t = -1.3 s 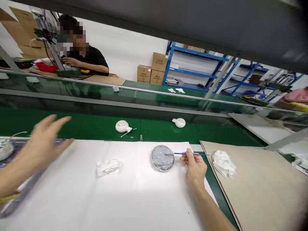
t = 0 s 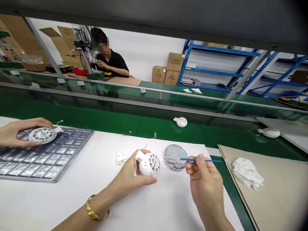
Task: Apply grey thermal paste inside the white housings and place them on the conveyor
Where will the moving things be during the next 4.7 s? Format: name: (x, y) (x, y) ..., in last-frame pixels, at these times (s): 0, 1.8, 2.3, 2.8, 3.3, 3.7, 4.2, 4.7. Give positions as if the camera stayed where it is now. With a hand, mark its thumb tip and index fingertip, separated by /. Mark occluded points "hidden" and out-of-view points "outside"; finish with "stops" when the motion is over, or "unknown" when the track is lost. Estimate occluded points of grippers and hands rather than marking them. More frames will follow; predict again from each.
thin blue brush: (195, 160) hidden (210, 156) (208, 155) (209, 155) (208, 154) (208, 154) (207, 156)
round white vented housing: (150, 164) (47, 138) (55, 136) (66, 134) stops
round white vented housing: (181, 122) (181, 122) (181, 122) (181, 122) (181, 122) (146, 112) (157, 118) (150, 163)
left hand: (157, 179)/(151, 156) (59, 137)/(45, 134) unknown

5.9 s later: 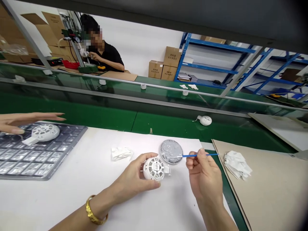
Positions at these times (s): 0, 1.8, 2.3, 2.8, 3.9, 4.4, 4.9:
thin blue brush: (196, 155) hidden (201, 147) (206, 150) (204, 151) (201, 151) (200, 150)
round white vented housing: (154, 169) (64, 133) (62, 129) (58, 125) hidden hidden hidden
round white vented housing: (205, 120) (205, 120) (205, 120) (205, 120) (158, 104) (158, 163) (160, 167)
left hand: (160, 185)/(158, 157) (84, 138)/(74, 127) unknown

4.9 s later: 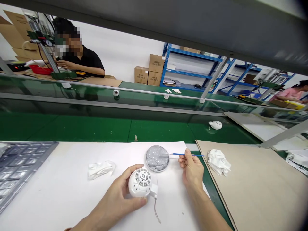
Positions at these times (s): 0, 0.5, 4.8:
thin blue brush: (185, 155) (174, 164) (178, 158)
round white vented housing: (141, 183) (136, 184) (18, 140)
left hand: (147, 198)/(142, 168) (144, 199)/(141, 170) (150, 125)/(150, 119)
right hand: (186, 149)/(186, 156) (176, 155)/(176, 162) (182, 156)/(178, 157)

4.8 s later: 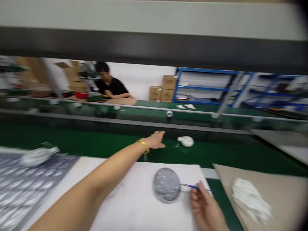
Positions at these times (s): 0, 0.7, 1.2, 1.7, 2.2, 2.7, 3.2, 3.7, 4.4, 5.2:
thin blue brush: (195, 187) (200, 187) (207, 186) (205, 183) (203, 182) stops
round white vented housing: (187, 141) (182, 140) (140, 143) (150, 224) (150, 226) (149, 219) (150, 218) (150, 215) (151, 220) (155, 196)
left hand: (163, 143)/(164, 138) (184, 143)/(185, 139) (136, 142)/(140, 134) outside/(159, 211) outside/(157, 208) outside/(155, 200) outside/(156, 201) (146, 229)/(154, 201) outside/(156, 203) (158, 210)/(158, 186)
right hand: (200, 185)/(196, 186) (204, 181)/(201, 186) (207, 181)/(204, 183) (203, 179)/(201, 180) (201, 179)/(199, 180) (200, 176)/(199, 179) (203, 175)/(203, 180) (200, 177)/(200, 181) (202, 176)/(203, 182) (202, 175)/(203, 183)

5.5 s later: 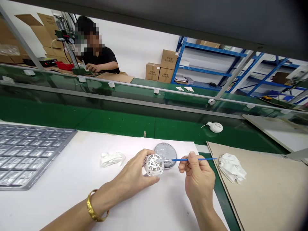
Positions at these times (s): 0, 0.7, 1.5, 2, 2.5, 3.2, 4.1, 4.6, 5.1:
thin blue brush: (189, 160) (189, 162) hidden hidden (195, 154) (200, 157) (197, 154) (198, 152) (193, 150)
round white vented housing: (154, 165) (153, 167) (110, 159) hidden hidden hidden hidden hidden hidden
round white vented housing: (217, 127) (217, 127) (217, 127) (217, 127) (217, 127) (186, 121) (171, 116) (155, 110) (137, 185)
left hand: (156, 177)/(157, 158) (155, 179)/(156, 159) (118, 175)/(113, 148) unknown

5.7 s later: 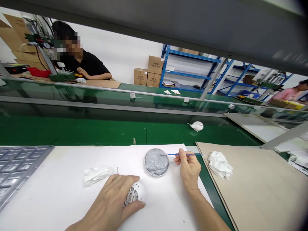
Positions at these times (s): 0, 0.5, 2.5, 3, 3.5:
thin blue brush: (183, 155) (184, 155) (177, 177) hidden hidden
round white vented housing: (134, 194) (134, 194) (134, 193) (5, 165) outside
left hand: (139, 201)/(139, 182) (130, 206)/(138, 174) (143, 211)/(142, 176) (46, 165)/(31, 153) (8, 153)/outside
right hand: (181, 150)/(180, 153) (185, 149)/(184, 154) (176, 174)/(175, 176) unknown

